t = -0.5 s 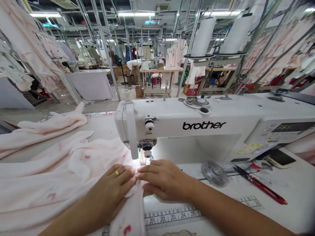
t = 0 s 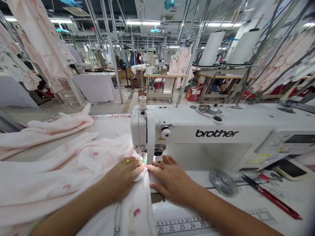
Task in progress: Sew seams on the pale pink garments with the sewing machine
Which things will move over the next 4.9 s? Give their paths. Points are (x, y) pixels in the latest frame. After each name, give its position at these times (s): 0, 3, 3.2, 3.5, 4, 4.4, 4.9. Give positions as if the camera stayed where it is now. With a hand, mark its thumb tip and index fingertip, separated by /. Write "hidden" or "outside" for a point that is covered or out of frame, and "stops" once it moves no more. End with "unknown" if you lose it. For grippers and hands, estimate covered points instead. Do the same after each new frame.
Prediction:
pale pink floral garment: (74, 174) (36, 232) (36, 231) outside (56, 201) (71, 184) (80, 173)
right hand: (150, 185)/(145, 167) outside outside outside outside outside outside

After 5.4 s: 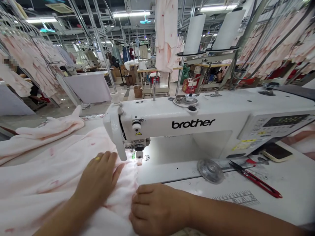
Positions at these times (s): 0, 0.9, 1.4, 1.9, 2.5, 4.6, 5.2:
pale pink floral garment: (62, 174) (58, 176) (60, 172) (63, 172) (58, 173) (65, 173) (70, 173)
left hand: (119, 164)/(116, 166) (123, 185)/(136, 172) (125, 172)/(134, 162) (119, 169)/(115, 172) (116, 175)/(128, 167) (131, 165)/(121, 176) (123, 177)/(129, 179)
right hand: (134, 219)/(141, 220) (133, 221)/(140, 221) (133, 198)/(140, 204) (134, 190)/(135, 191) (133, 189)/(137, 193) (138, 172)/(141, 173) (143, 178)/(143, 179)

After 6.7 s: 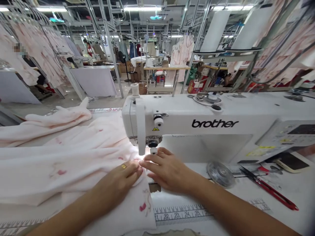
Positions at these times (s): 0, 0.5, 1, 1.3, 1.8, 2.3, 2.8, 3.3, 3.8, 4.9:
pale pink floral garment: (74, 164) (70, 160) (80, 157) (80, 157) (74, 157) (74, 153) (79, 155) (76, 152) stops
left hand: (134, 176)/(144, 172) (129, 167)/(143, 163) (133, 166)/(140, 166) (134, 169)/(143, 165) (132, 169)/(142, 164) (129, 163)/(140, 160) (126, 183)/(133, 173) (118, 192)/(131, 181) (127, 190)/(137, 185) (129, 182)/(142, 180)
right hand: (149, 173)/(141, 167) (148, 167)/(144, 161) (148, 171)/(145, 170) (149, 171)/(147, 171) (147, 168)/(141, 163) (149, 179)/(142, 175) (149, 199)/(151, 198) (150, 206)/(154, 203) (151, 207)/(152, 202) (150, 206)/(147, 199)

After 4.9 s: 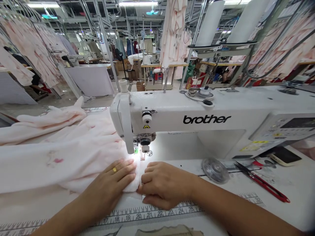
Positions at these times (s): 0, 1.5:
pale pink floral garment: (69, 151) (72, 144)
left hand: (122, 181)/(136, 178) (133, 170)/(137, 175)
right hand: (144, 204)/(141, 197) (142, 174)/(143, 172)

